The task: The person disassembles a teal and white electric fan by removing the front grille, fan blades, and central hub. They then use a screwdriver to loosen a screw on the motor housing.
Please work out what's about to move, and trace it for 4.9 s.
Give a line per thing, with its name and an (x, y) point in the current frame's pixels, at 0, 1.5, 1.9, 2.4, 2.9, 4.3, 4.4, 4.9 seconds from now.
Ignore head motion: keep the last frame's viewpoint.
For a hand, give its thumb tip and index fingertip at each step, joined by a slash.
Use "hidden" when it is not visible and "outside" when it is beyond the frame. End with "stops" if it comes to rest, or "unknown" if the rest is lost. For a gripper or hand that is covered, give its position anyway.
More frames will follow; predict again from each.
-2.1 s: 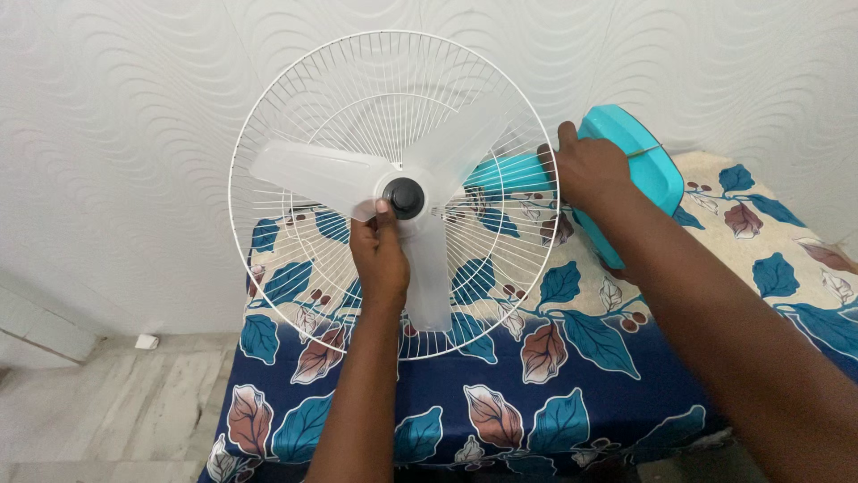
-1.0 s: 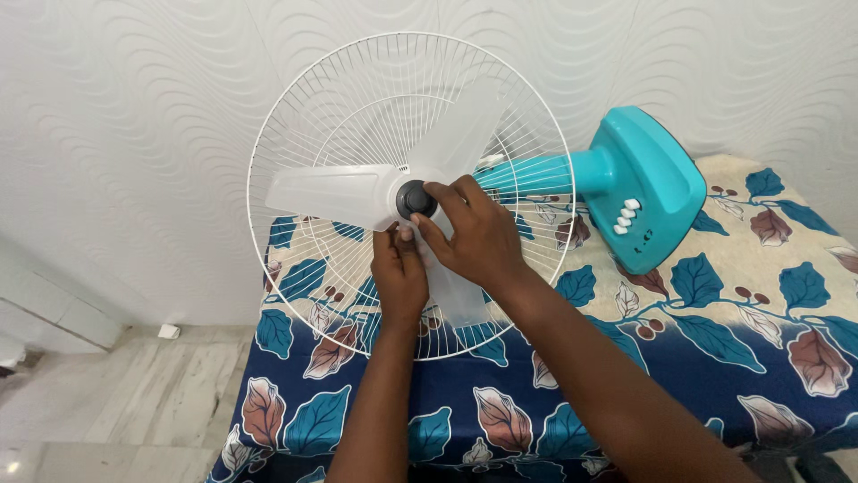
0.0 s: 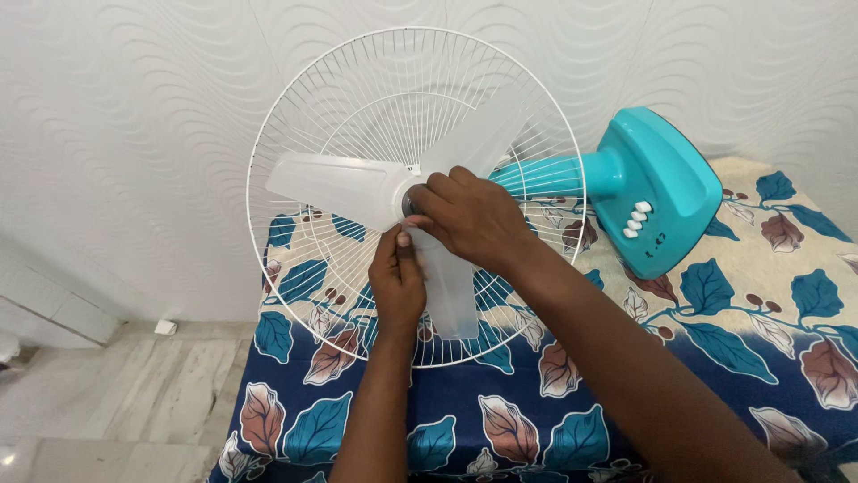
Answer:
black round hub cap: (413, 201) (432, 198) (435, 193) (437, 196) (427, 203) stops
green-handled screwdriver: hidden hidden hidden hidden hidden hidden (528, 246) (587, 297)
translucent white three-blade fan rotor: (410, 196) (436, 190) (437, 190) (435, 192) (428, 199) stops
left hand: (404, 234)/(416, 223) (449, 189)/(411, 210) (450, 189)/(419, 208) (445, 210)/(425, 201) (445, 236)/(406, 207) (439, 246)/(419, 218) stops
right hand: (406, 223)/(419, 203) (452, 248)/(463, 224) (455, 245)/(461, 221) (454, 243)/(460, 217) (457, 242)/(459, 214) (533, 236)/(539, 199) (554, 234)/(563, 198) (596, 222)/(600, 218)

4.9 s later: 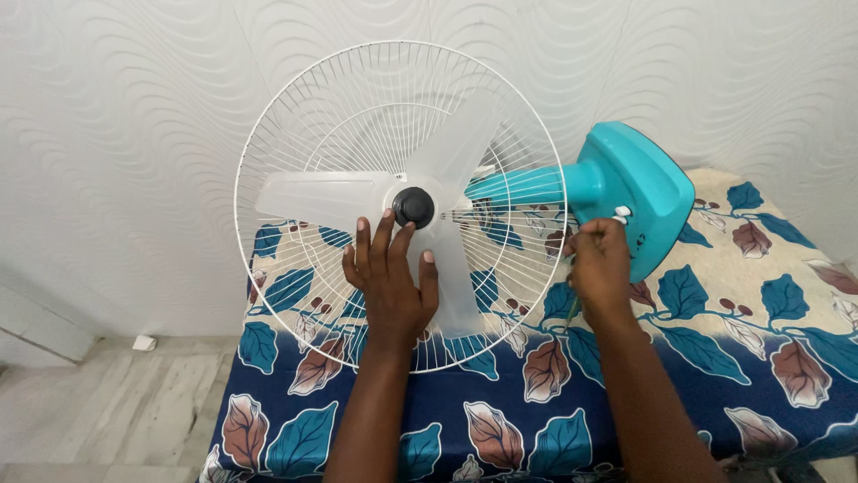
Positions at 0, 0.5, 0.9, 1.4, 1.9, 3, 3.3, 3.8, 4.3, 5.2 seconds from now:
green-handled screwdriver: (574, 303) (558, 302) stops
left hand: (427, 256)/(408, 227) (426, 257)/(405, 227) (425, 257)/(402, 227) (426, 257)/(396, 232) (427, 257)/(388, 229) (425, 260)/(389, 229) (426, 260)/(388, 227) (425, 258)/(391, 232) stops
right hand: (581, 230)/(584, 226) (569, 231)/(570, 241) (466, 233)/(476, 209) (426, 248)/(435, 210) (429, 254)/(432, 212) stops

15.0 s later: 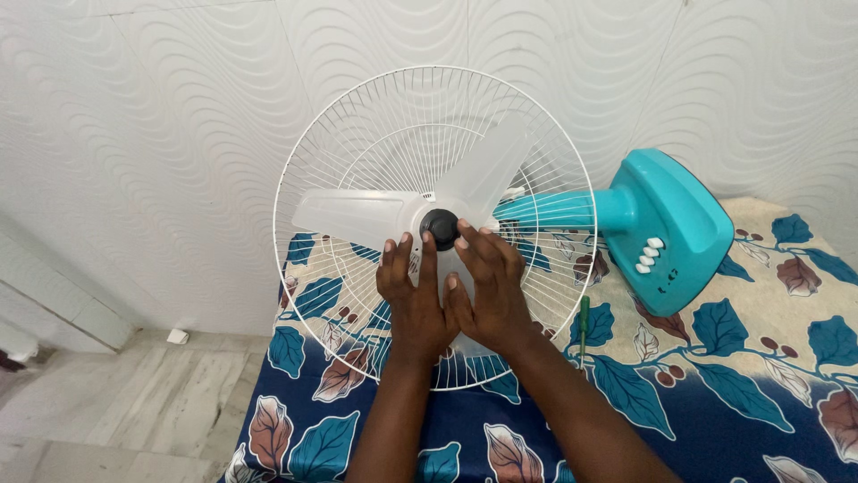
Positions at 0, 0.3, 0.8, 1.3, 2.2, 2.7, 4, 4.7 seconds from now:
black round hub cap: (440, 229) (440, 227) (439, 229) (442, 228) (439, 229) (446, 230) (583, 269) (659, 318)
left hand: (453, 279)/(426, 240) (452, 275)/(423, 239) (452, 277)/(422, 242) (454, 277)/(426, 240) (452, 278)/(426, 242) (451, 278)/(428, 242) (553, 298)/(574, 265) (634, 343)/(656, 327)
right hand: (453, 275)/(458, 242) (452, 276)/(458, 241) (454, 277)/(458, 241) (455, 277)/(455, 243) (453, 279)/(458, 241) (455, 278)/(456, 246) (568, 283)/(601, 260) (651, 343)/(666, 326)

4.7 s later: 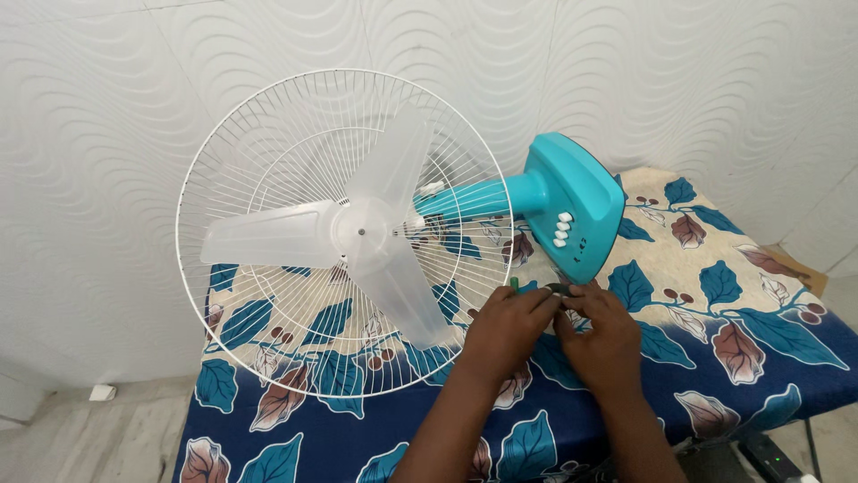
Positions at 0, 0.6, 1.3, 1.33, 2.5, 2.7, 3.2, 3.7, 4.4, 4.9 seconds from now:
black round hub cap: (560, 291) (640, 292) (665, 291) stops
green-handled screwdriver: (515, 284) (515, 284) (515, 284) (515, 284) hidden hidden (421, 260) (409, 271) (408, 277) hidden
left hand: (541, 318)/(557, 300) (536, 329)/(546, 323) (534, 321)/(544, 303) (529, 318)/(538, 300) (347, 239)/(338, 235) (347, 237)/(345, 233) stops
right hand: (558, 315)/(567, 297) (634, 300)/(647, 293) (580, 298)/(587, 289) (568, 301)/(575, 289) (520, 254)/(512, 253) (514, 254)/(508, 252) (405, 250)/(404, 246) (393, 263)/(394, 272) (392, 265)/(398, 284) (405, 254)/(393, 264)

